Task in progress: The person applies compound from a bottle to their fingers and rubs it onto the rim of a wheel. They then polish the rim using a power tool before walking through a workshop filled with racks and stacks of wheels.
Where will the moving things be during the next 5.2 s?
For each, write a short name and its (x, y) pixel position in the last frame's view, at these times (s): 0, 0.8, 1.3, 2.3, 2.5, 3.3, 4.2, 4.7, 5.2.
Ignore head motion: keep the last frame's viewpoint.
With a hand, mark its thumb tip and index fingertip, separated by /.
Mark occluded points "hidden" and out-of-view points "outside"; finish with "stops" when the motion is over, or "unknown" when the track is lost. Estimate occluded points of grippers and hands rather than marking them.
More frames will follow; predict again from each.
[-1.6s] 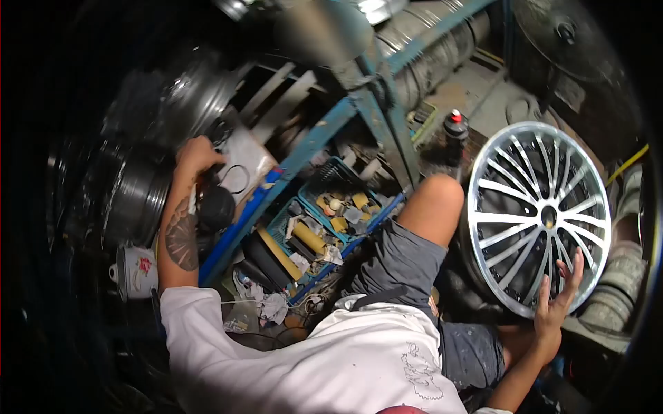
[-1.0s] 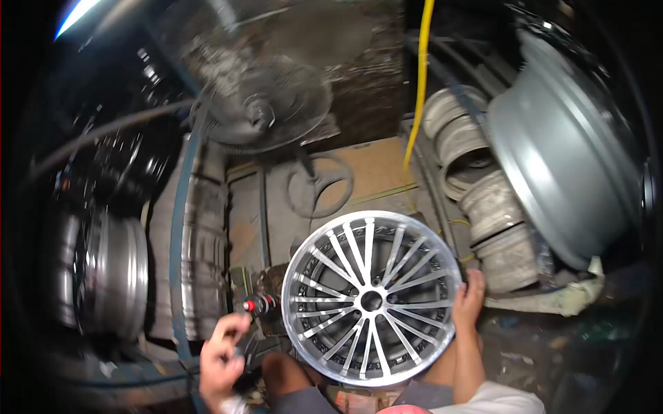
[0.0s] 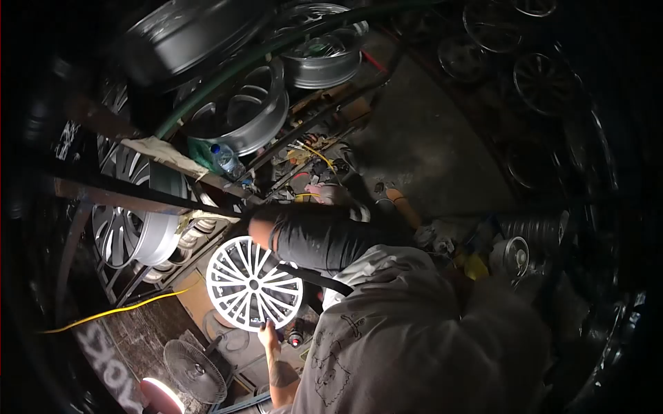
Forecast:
small black handheld object: (278, 334) (357, 215) (415, 119) outside (364, 7) outside hidden hidden outside
left hand: (268, 319)/(271, 323) (350, 197)/(351, 205) (408, 110)/(409, 116) outside (367, 5)/(365, 6) outside outside outside outside
right hand: (410, 237)/(412, 234) (492, 193)/(494, 197) (484, 206)/(486, 212) (450, 51)/(449, 54) (413, 21)/(414, 23) outside outside outside outside

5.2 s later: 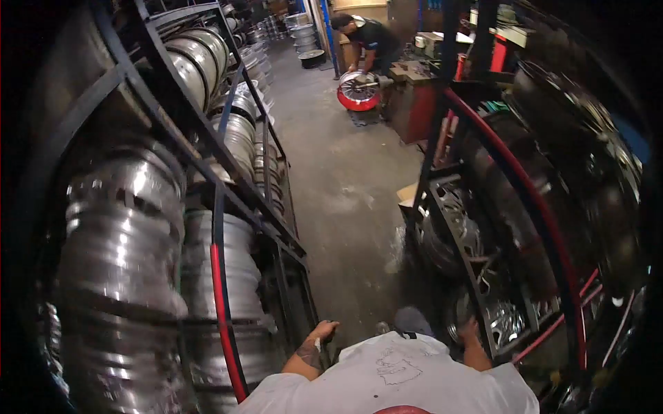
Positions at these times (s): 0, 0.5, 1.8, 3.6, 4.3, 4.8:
small black handheld object: (331, 330) hidden hidden (274, 36) (274, 23) (267, 28)
left hand: (338, 319)/(336, 322) (305, 223)/(306, 225) (257, 96)/(255, 100) (275, 36)/(275, 37) (275, 22)/(275, 23) (268, 28)/(268, 29)
right hand: (460, 331)/(461, 323) (394, 192)/(398, 195) (271, 46)/(270, 47) (284, 24)/(285, 25) (284, 25)/(285, 27) (274, 17)/(274, 18)

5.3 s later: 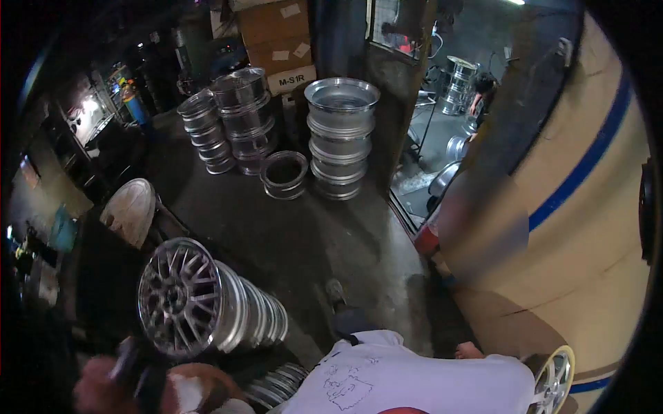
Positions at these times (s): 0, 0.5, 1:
small black handheld object: (137, 375) (123, 151) (138, 107)
left hand: (118, 349)/(103, 342) (134, 87)/(130, 84) (140, 106)/(139, 103)
right hand: (453, 355)/(455, 356) (258, 150)/(260, 149) (233, 151)/(236, 153)

